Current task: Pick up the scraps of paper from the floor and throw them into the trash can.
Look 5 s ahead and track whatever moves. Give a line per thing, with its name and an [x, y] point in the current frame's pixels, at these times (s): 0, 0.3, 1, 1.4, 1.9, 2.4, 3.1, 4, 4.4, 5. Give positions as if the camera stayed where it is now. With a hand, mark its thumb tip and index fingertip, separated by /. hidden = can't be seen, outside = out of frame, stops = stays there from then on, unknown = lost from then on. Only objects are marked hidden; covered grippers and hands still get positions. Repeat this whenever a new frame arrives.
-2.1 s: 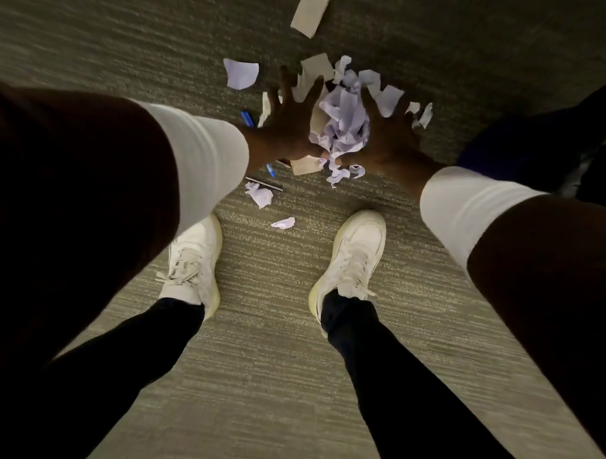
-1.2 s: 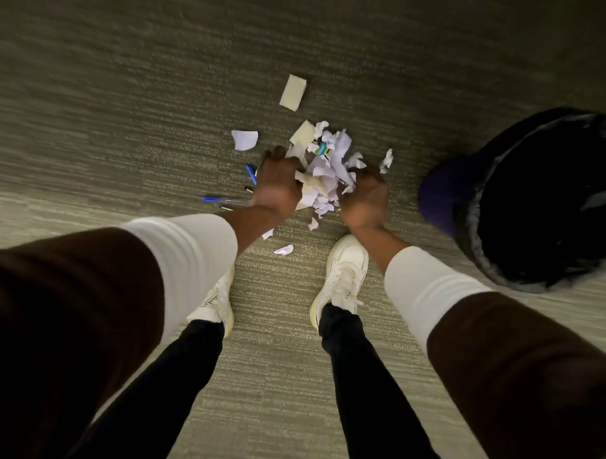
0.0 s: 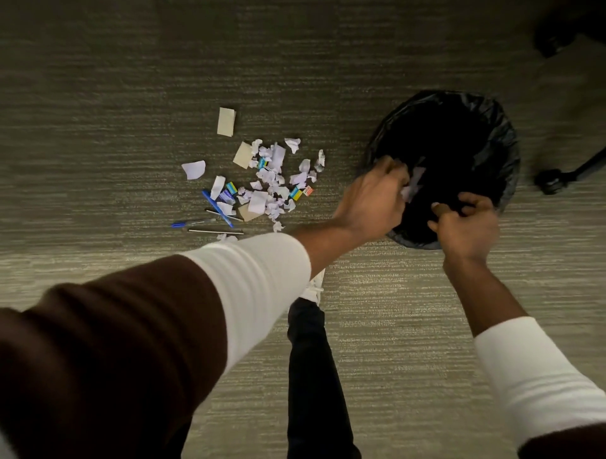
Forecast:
handful of paper scraps: [412, 183] [399, 168] [399, 168] [399, 168] [399, 168] [399, 168] [399, 168] hidden hidden hidden
handful of paper scraps: [277, 197] [277, 197] [264, 204] [259, 209] [264, 218] [286, 222] [446, 201] [383, 184] hidden hidden
handful of paper scraps: [273, 159] [273, 159] [273, 159] [273, 159] [273, 159] [273, 159] [273, 159] [273, 159] [273, 159] [253, 186]
left hand: [394, 197]/[404, 184] [316, 198]/[318, 188] [257, 231]/[262, 189] [242, 212]/[256, 204] [231, 224]/[241, 216] [248, 219]/[262, 204] [409, 206]/[402, 186] [267, 217]/[262, 214] [229, 219]/[216, 180] [232, 204]/[241, 186]
right hand: [432, 205]/[453, 198] [371, 196]/[375, 190] [277, 204]/[294, 164] [260, 222]/[272, 178] [276, 223]/[271, 206] [290, 230]/[297, 217] [427, 208]/[448, 201] [301, 198]/[310, 182] [259, 190]/[276, 144] [257, 189]/[247, 167]

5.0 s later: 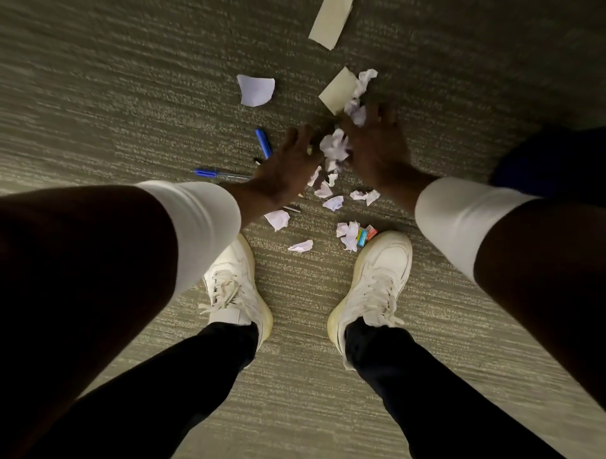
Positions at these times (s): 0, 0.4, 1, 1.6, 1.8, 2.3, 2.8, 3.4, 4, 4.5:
handful of paper scraps: [337, 144] [364, 164] [539, 278] outside outside outside hidden hidden hidden hidden
handful of paper scraps: hidden hidden [344, 181] [344, 181] [344, 181] [344, 181] [344, 181] [357, 188] [345, 200] [466, 242]
left hand: [301, 164]/[323, 139] [306, 178]/[314, 155] [456, 238]/[459, 216] outside outside outside [328, 222]/[315, 206] [335, 209]/[351, 157] [311, 186]/[323, 179] [401, 215]/[408, 209]
right hand: [349, 151]/[345, 111] [370, 167]/[365, 156] [511, 272]/[516, 264] outside outside outside [421, 222]/[453, 193] [349, 204]/[379, 169] [346, 206]/[351, 198] [457, 249]/[471, 246]

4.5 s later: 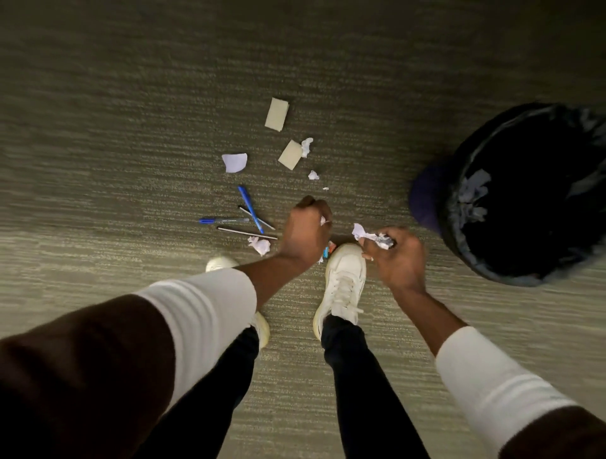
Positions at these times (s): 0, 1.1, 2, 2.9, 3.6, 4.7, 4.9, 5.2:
handful of paper scraps: [367, 236] [484, 201] hidden hidden hidden hidden hidden hidden
handful of paper scraps: hidden hidden [303, 243] [338, 258] [531, 234] [467, 206] hidden hidden
left hand: [323, 225]/[327, 221] [373, 238]/[362, 248] [290, 263]/[252, 238] [277, 268]/[283, 255] [486, 222]/[489, 214] [317, 210]/[316, 207] [268, 199]/[268, 197] [238, 172]/[221, 153]
right hand: [362, 240]/[373, 238] [431, 244]/[441, 229] [288, 247]/[305, 221] [328, 264]/[327, 257] [514, 231]/[516, 228] [365, 198]/[369, 188] [316, 194]/[342, 182] [292, 183]/[333, 167]

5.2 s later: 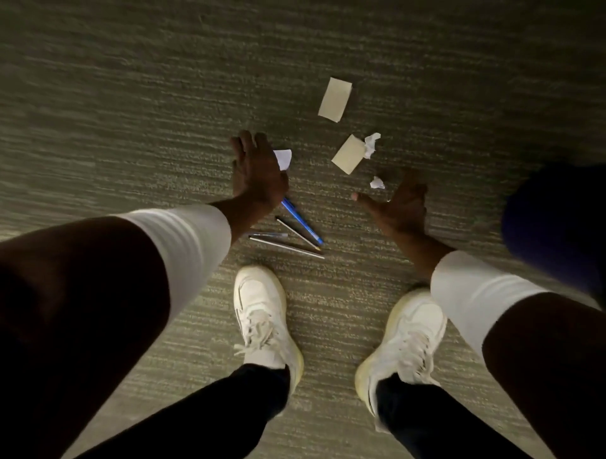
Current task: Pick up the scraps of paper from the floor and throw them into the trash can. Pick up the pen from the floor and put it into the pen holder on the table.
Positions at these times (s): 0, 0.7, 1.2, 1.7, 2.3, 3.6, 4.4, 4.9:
beige rectangular paper slip: [334, 99] [334, 99] [367, 129] [411, 171] outside hidden hidden hidden
beige folded paper slip: [349, 154] [350, 152] [362, 165] [420, 196] outside hidden hidden hidden
flat lavender paper scrap: [282, 159] [332, 137] [354, 122] [409, 150] outside hidden hidden hidden
crumpled white paper scrap: [371, 145] [367, 148] [386, 168] [450, 208] outside hidden hidden hidden
left hand: [281, 175]/[261, 147] [335, 136]/[329, 125] [355, 121]/[356, 110] [408, 161]/[405, 154] outside [402, 304]/[385, 292] [309, 226]/[297, 253] [310, 241]/[303, 248]
right hand: [352, 193]/[406, 173] [349, 159]/[364, 144] [368, 171]/[374, 169] [426, 206]/[433, 204] outside [523, 275]/[524, 283] [383, 197]/[386, 188] [391, 196]/[389, 190]

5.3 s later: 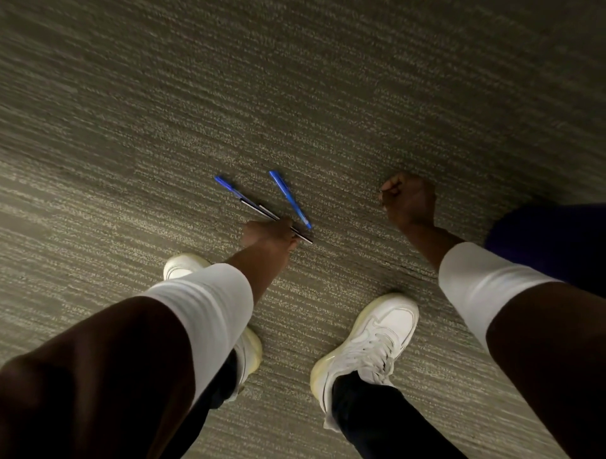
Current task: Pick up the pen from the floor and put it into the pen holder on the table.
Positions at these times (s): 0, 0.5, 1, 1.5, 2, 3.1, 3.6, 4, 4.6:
pair of dark pencils: [277, 221] [298, 253] [420, 273] [465, 263] [422, 290] [180, 251] [112, 214] [140, 199] [122, 211]
pair of blue pens: [288, 200] [288, 200] [288, 200] [288, 200] [288, 200] [288, 200] [288, 200] [283, 189] [235, 191]
left hand: [295, 227]/[292, 232] [312, 259]/[306, 261] [412, 285]/[394, 278] [446, 280]/[426, 269] [387, 309]/[381, 296] [211, 231]/[227, 242] [138, 207]/[141, 222] [156, 191]/[156, 196] [142, 200]/[141, 209]
right hand: [386, 195]/[382, 193] [425, 235]/[424, 225] outside outside [413, 254]/[436, 232] [235, 273]/[250, 260] [280, 217]/[289, 218] [288, 206]/[291, 188] [243, 200]/[243, 190]

